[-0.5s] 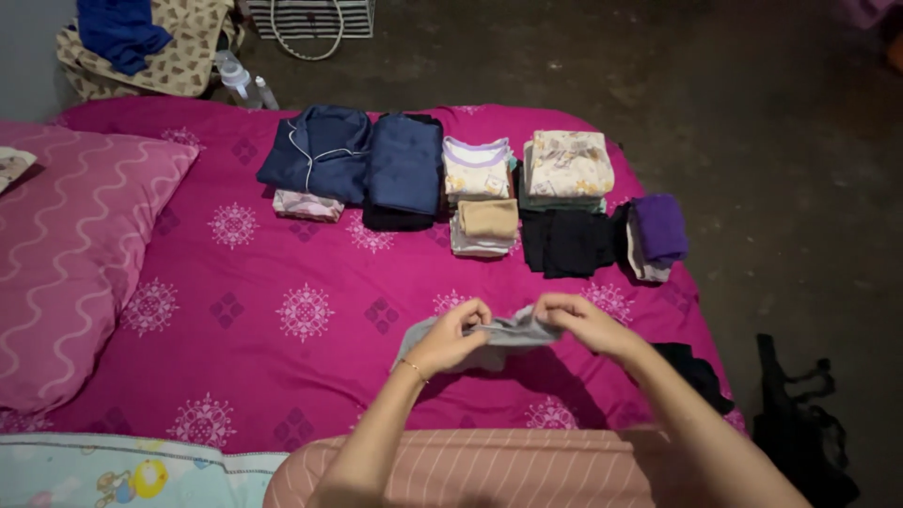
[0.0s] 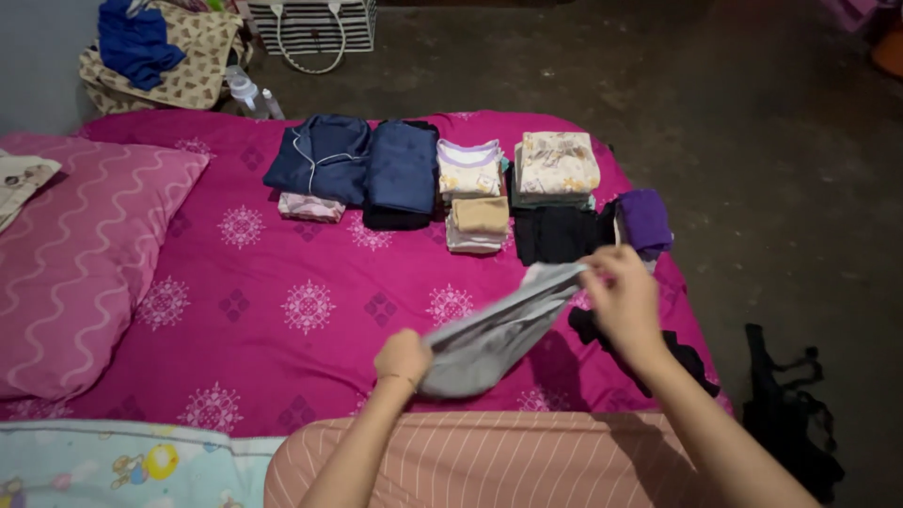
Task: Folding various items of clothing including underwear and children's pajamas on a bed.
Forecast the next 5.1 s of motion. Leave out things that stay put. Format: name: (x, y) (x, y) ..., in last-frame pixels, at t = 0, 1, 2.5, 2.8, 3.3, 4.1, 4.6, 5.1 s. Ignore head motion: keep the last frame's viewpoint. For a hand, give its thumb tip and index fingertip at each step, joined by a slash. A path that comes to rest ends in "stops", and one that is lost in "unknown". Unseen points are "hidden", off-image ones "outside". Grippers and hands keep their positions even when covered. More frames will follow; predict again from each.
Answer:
gray underwear: (491, 339) (507, 293) (485, 337) (488, 333) (489, 339) (496, 319) (492, 303) (495, 294)
left hand: (424, 354)/(418, 350) (412, 324)/(406, 283) (389, 375)/(406, 357) (430, 378)/(441, 365) (499, 317)/(499, 314) (480, 353)/(470, 357) (490, 371)/(494, 321) (481, 306)/(472, 308)
right hand: (579, 276)/(580, 271) (630, 347)/(627, 319) (592, 351)/(576, 333) (567, 373)/(560, 351) (515, 331)/(515, 337) (525, 349)/(537, 344) (516, 351)/(514, 336) (508, 273)/(520, 261)

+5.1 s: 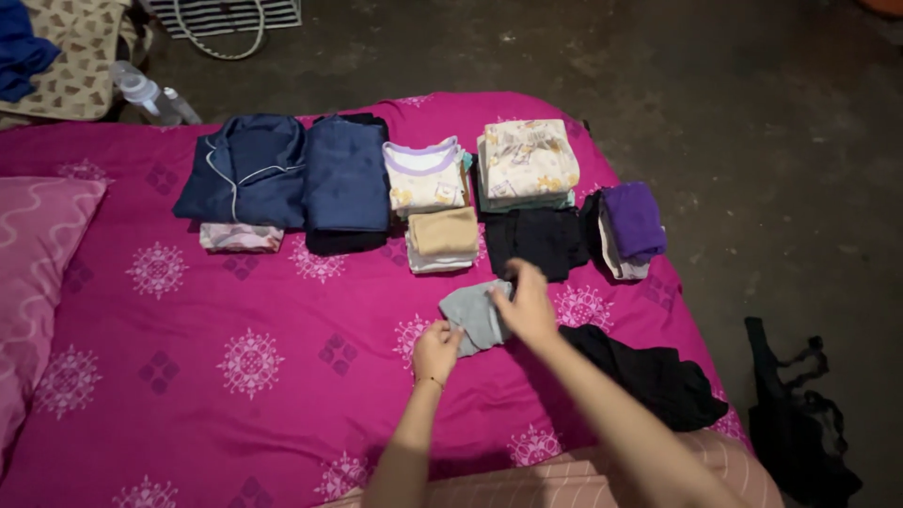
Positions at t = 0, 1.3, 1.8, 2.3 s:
gray underwear: (477, 315) (543, 243) (546, 239) (550, 236)
left hand: (463, 330)/(452, 331) (409, 319)/(442, 334) (514, 285)/(510, 278) (570, 254)/(571, 227)
right hand: (489, 293)/(501, 275) (543, 229)/(534, 221) (571, 279)/(575, 258) (606, 306)/(609, 291)

